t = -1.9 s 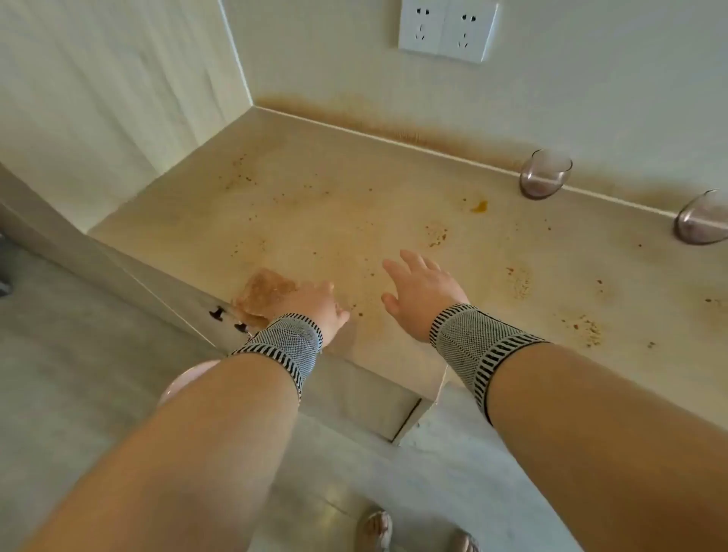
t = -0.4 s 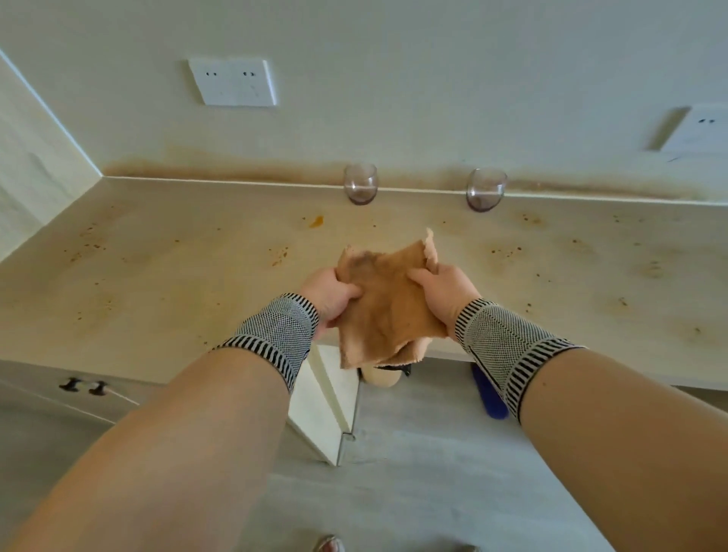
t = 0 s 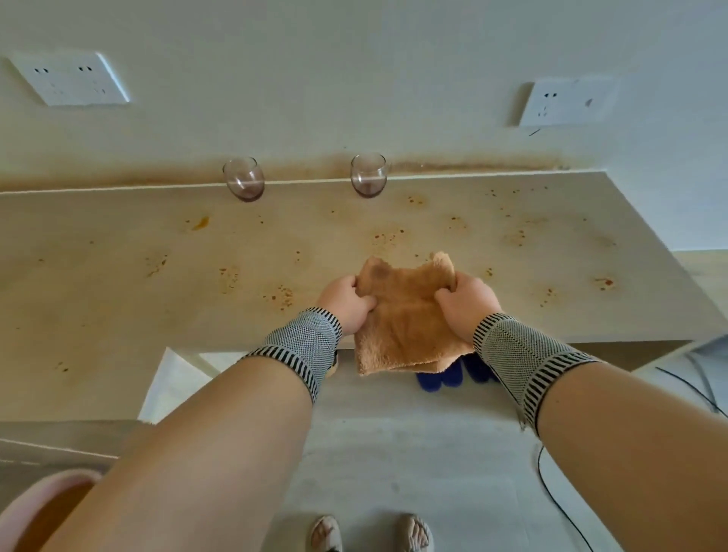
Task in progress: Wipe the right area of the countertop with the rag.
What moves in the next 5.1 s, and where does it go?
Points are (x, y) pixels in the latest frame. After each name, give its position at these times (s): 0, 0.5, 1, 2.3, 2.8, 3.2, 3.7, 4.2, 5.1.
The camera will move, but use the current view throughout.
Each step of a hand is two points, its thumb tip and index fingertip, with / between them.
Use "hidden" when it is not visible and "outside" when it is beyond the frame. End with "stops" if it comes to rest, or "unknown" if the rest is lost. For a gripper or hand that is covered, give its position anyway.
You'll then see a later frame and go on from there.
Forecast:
orange-brown rag: (406, 315) (493, 308) (625, 308) (634, 304) (627, 304) (668, 310) (664, 313) (665, 315) (636, 297)
left hand: (376, 293)/(368, 287) (464, 285)/(456, 286) (578, 284)/(561, 264) (560, 321)/(535, 294) (538, 323)/(516, 297) (536, 324)/(515, 299) (537, 323)/(514, 300) (537, 323)/(515, 299) (568, 304)/(546, 274)
right hand: (442, 290)/(437, 290) (530, 291)/(538, 285) (664, 290)/(681, 270) (600, 314)/(582, 283) (584, 314)/(576, 280) (634, 308)/(636, 284) (632, 318)/(633, 287) (641, 311)/(650, 291) (613, 297)/(602, 272)

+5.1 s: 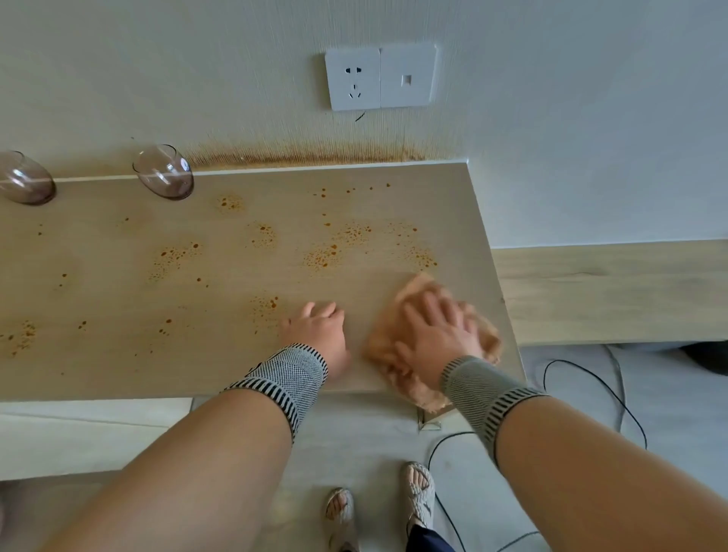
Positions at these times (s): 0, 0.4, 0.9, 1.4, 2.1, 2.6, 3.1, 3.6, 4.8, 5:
orange-brown rag: (428, 339) (408, 339) (409, 343) (423, 341) (407, 337) (405, 329) (413, 311) (417, 269) (445, 247) (437, 219)
left hand: (346, 347)/(341, 305) (341, 344)/(343, 307) (342, 344)/(343, 305) (347, 344)/(340, 305) (433, 333)/(416, 290) (433, 325)/(418, 285) (438, 309)/(436, 272) (445, 264)/(436, 231) (446, 244)/(434, 217) (441, 216)/(427, 192)
right hand: (398, 340)/(402, 304) (370, 345)/(357, 310) (380, 363)/(360, 317) (387, 346)/(378, 310) (472, 303)/(469, 276) (492, 309)/(477, 288) (489, 284)/(483, 257) (490, 267)/(478, 253) (463, 233)/(456, 212) (455, 206)/(449, 186)

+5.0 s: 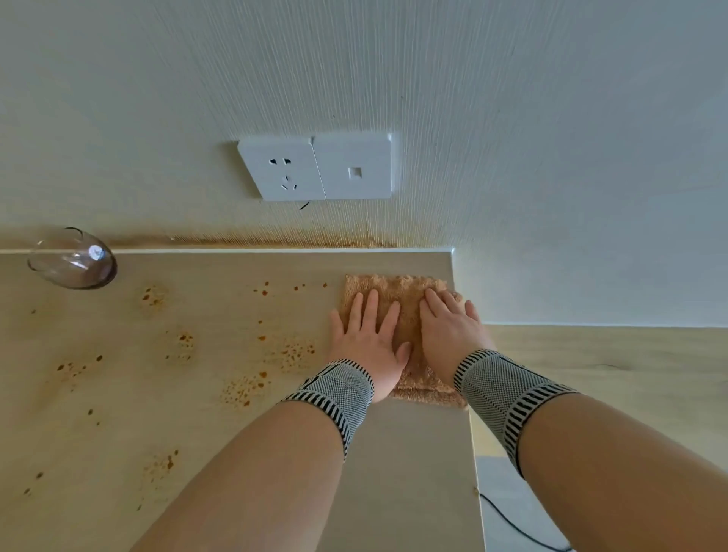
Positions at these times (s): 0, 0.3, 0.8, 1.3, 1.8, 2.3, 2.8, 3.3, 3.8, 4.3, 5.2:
orange-brown rag: (403, 337) (395, 311) (384, 341) (360, 341) (359, 370) (346, 422) (323, 440) (315, 500) (318, 542) outside outside
left hand: (407, 336)/(394, 296) (401, 311)/(389, 275) (384, 345)/(372, 304) (380, 351)/(358, 306) (378, 379)/(356, 332) (367, 432)/(339, 380) (346, 459)/(321, 402) (337, 527)/(319, 454) outside/(307, 491) outside/(279, 504) outside/(251, 508)
right hand: (426, 325)/(423, 290) (415, 298)/(418, 269) (402, 327)/(401, 305) (442, 363)/(429, 330) (462, 387)/(439, 357) (443, 413)/(415, 376) (446, 425)/(424, 400) (435, 470)/(417, 424) outside/(332, 492) outside/(319, 499) outside/(403, 516)

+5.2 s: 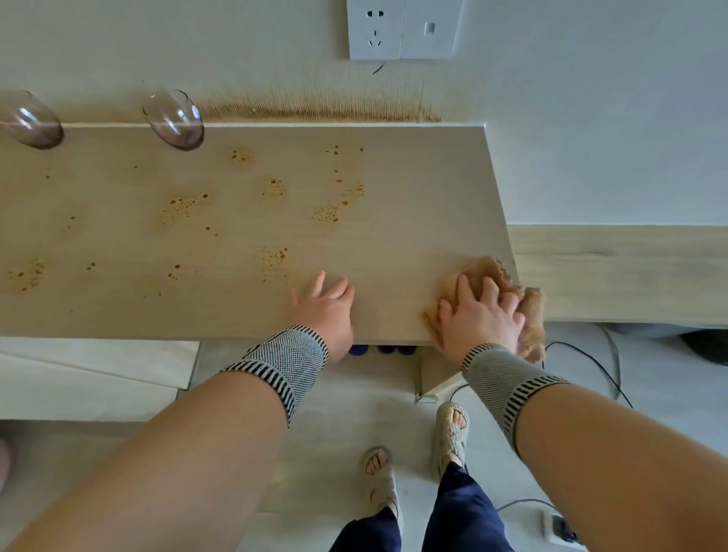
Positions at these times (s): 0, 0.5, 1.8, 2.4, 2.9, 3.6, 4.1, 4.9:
orange-brown rag: (489, 311) (483, 308) (430, 298) (475, 266) (479, 252) (419, 244) (421, 233) (385, 196)
left hand: (341, 319)/(351, 279) (335, 321)/(351, 279) (350, 276)/(365, 241) (346, 274)/(367, 239) (361, 256)/(360, 229) (356, 247)/(360, 233) (357, 234)/(358, 237) (310, 196)/(311, 170)
right hand: (448, 299)/(464, 278) (437, 301)/(463, 274) (408, 285)/(394, 253) (459, 246)/(467, 219) (462, 230)/(475, 203) (382, 241)/(375, 212) (390, 224)/(376, 200) (356, 190)/(346, 167)

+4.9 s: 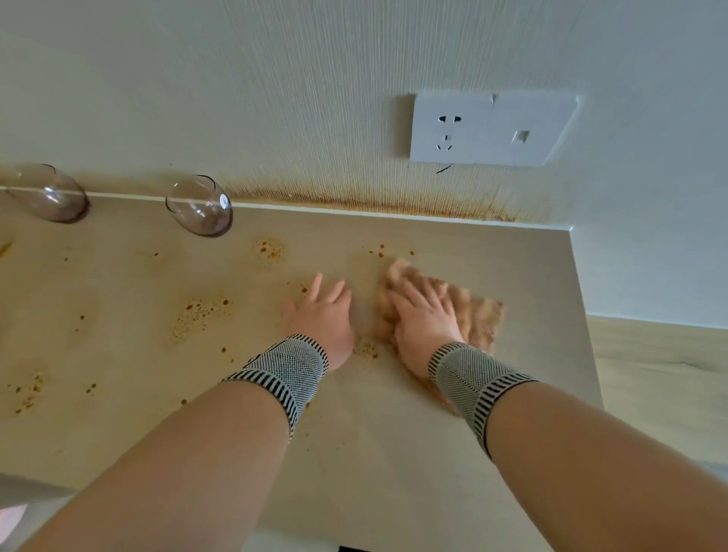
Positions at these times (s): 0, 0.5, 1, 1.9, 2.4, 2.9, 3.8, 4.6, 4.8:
orange-brown rag: (438, 324) (420, 289) (399, 257) (404, 260) (428, 269) (424, 286) (417, 317) (410, 345) (416, 350)
left hand: (346, 319)/(349, 280) (339, 282)/(336, 246) (334, 270)/(332, 237) (308, 258)/(301, 230) (301, 262)/(310, 228) (301, 285)/(308, 263) (310, 300)/(319, 275) (405, 358)/(399, 311) (409, 368)/(399, 320)
right hand: (403, 315)/(393, 279) (393, 278)/(378, 239) (365, 251)/(354, 218) (381, 247)/(372, 221) (384, 267)/(399, 233) (380, 279)/(396, 245) (371, 311)/(399, 274) (425, 350)/(410, 320) (431, 357)/(419, 333)

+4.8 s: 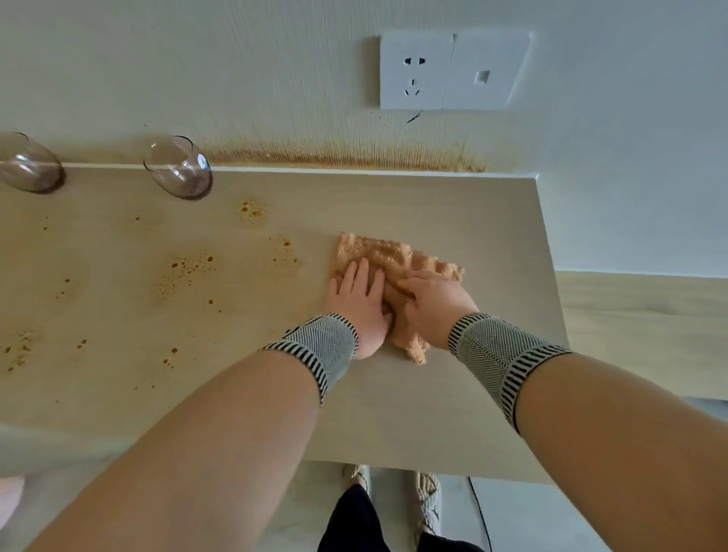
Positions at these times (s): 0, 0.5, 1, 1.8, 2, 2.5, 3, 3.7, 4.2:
orange-brown rag: (395, 290) (395, 325) (379, 317) (361, 366) (349, 363) (306, 396) (283, 422) (338, 430) (357, 427)
left hand: (388, 307)/(378, 265) (388, 346)/(370, 302) (377, 339)/(356, 295) (240, 398)/(230, 341) (238, 399)/(233, 341) (234, 392)/(234, 344) (205, 425)/(226, 372) (211, 423)/(226, 369) (212, 426)/(226, 371)
right hand: (408, 293)/(397, 276) (403, 334)/(396, 318) (383, 343)/(385, 327) (321, 368)/(329, 327) (298, 377)/(309, 327) (263, 419)/(269, 356) (225, 442)/(241, 379) (295, 453)/(304, 381) (317, 426)/(334, 372)

